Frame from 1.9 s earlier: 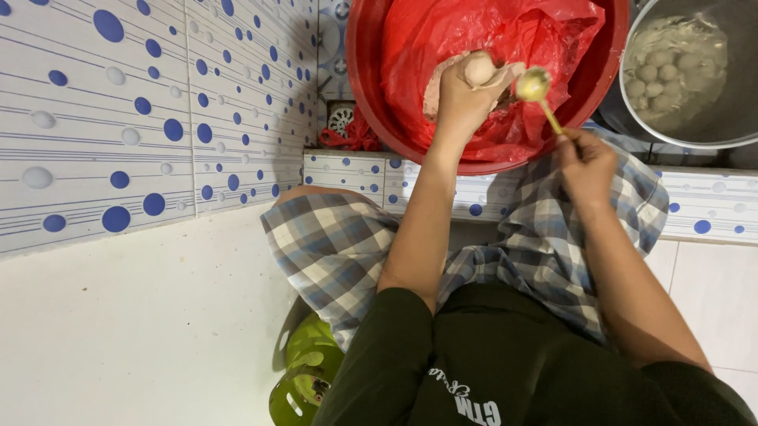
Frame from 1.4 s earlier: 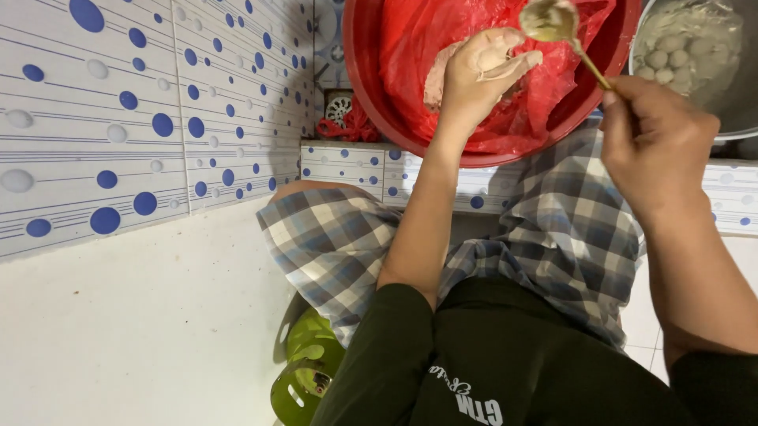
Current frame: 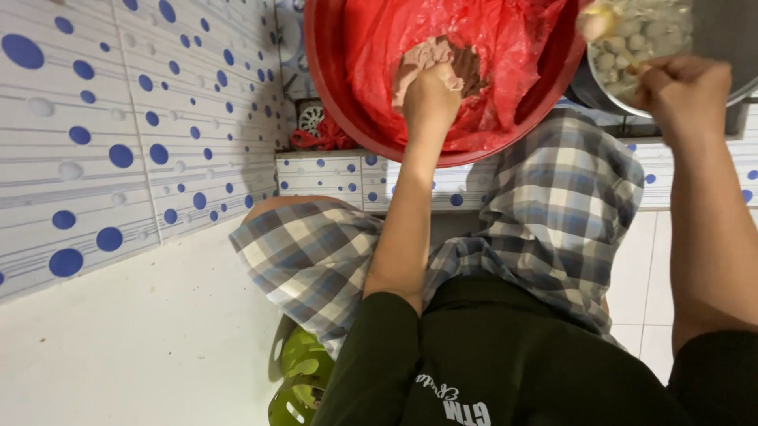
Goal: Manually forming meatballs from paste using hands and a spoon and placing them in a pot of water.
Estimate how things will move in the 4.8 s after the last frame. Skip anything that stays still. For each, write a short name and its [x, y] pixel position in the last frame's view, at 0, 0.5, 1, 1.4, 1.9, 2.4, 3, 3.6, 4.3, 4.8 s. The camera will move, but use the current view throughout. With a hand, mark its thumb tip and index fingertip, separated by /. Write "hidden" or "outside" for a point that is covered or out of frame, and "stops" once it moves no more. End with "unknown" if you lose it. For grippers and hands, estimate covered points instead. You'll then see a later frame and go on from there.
gold spoon: [618, 50] [646, 57] [657, 52] hidden hidden hidden [497, 105] [478, 100] [510, 68] [515, 78]
raw meatball: [595, 25] [627, 54] hidden hidden hidden hidden hidden hidden hidden hidden
left hand: [454, 83]/[455, 90] [452, 88]/[448, 96] [455, 85]/[447, 95] [458, 79]/[448, 60] [465, 72]/[456, 82] [467, 62]/[442, 80] [477, 68]/[484, 41] [383, 56]/[406, 51] [408, 56]/[418, 55] [452, 64]/[439, 58]
right hand: [647, 82]/[634, 85] [668, 79]/[665, 82] [675, 76]/[677, 84] [699, 52]/[703, 72] [710, 55]/[718, 68] [686, 67]/[685, 61] [534, 115]/[525, 115] [527, 127]/[514, 117] [543, 109]/[535, 101] [535, 113]/[530, 112]

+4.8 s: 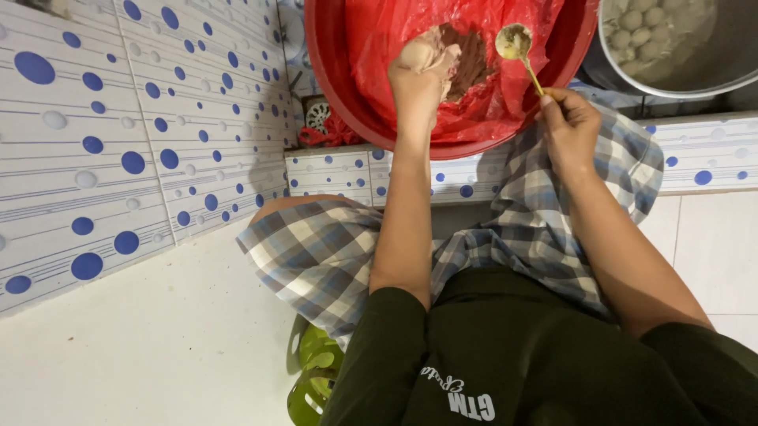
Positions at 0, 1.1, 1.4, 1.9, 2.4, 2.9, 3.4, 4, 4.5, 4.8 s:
raw meatball: hidden [430, 51] [432, 51] [436, 52] [440, 45] [442, 48] [443, 51] [451, 51] [453, 44] [454, 52]
left hand: [455, 48]/[442, 43] [471, 45]/[436, 59] [444, 26]/[450, 61] [471, 51]/[461, 45] [475, 43]/[458, 47] [476, 44]/[465, 25] [478, 56]/[467, 62] [493, 53]/[478, 34] [492, 50]/[476, 52] [493, 50]/[481, 42]

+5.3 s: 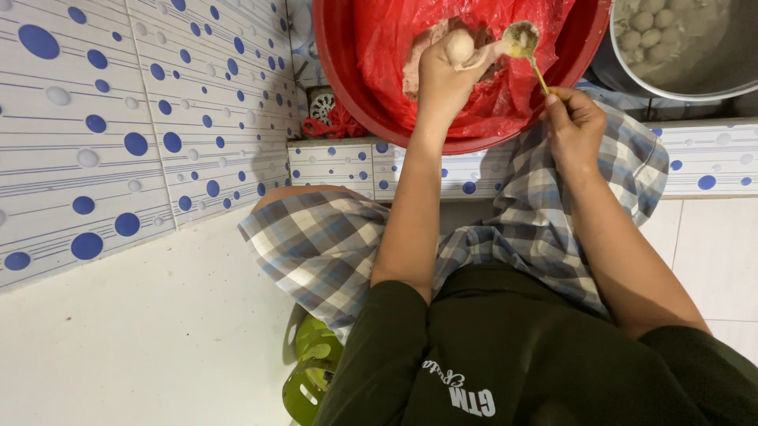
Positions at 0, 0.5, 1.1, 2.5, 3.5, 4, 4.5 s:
gold spoon: [531, 57] [556, 22] [498, 38] [683, 29] [599, 44] [596, 36] [602, 36]
raw meatball: [459, 46] [465, 53] [459, 55] [655, 32] hidden hidden hidden
left hand: [495, 54]/[483, 53] [504, 59]/[490, 34] [503, 57]/[493, 51] [447, 83]/[452, 84] [466, 81]/[473, 63] [439, 77]/[438, 73] [439, 81]/[427, 71]
right hand: [552, 94]/[546, 93] [588, 62]/[579, 59] [551, 78]/[541, 66] [705, 46]/[699, 50] [598, 92]/[593, 96] [596, 86]/[591, 88] [603, 84]/[596, 88]

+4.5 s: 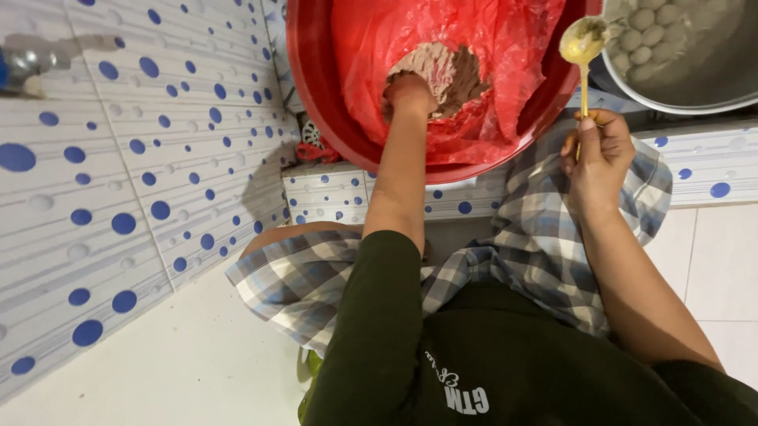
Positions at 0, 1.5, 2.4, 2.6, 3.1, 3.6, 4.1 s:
gold spoon: [584, 66] [574, 77] [567, 84] stops
handful of meat paste: hidden [409, 81] [407, 93] [409, 85] [414, 81] [424, 88] [427, 92]
left hand: [424, 105]/[412, 94] [417, 69]/[412, 83] [363, 80]/[404, 70] [423, 74]/[423, 65] [455, 89]/[436, 75] [467, 90]/[454, 72] [429, 84]/[436, 100]
right hand: [587, 117]/[580, 120] [579, 128]/[575, 131] [575, 130]/[570, 134] stops

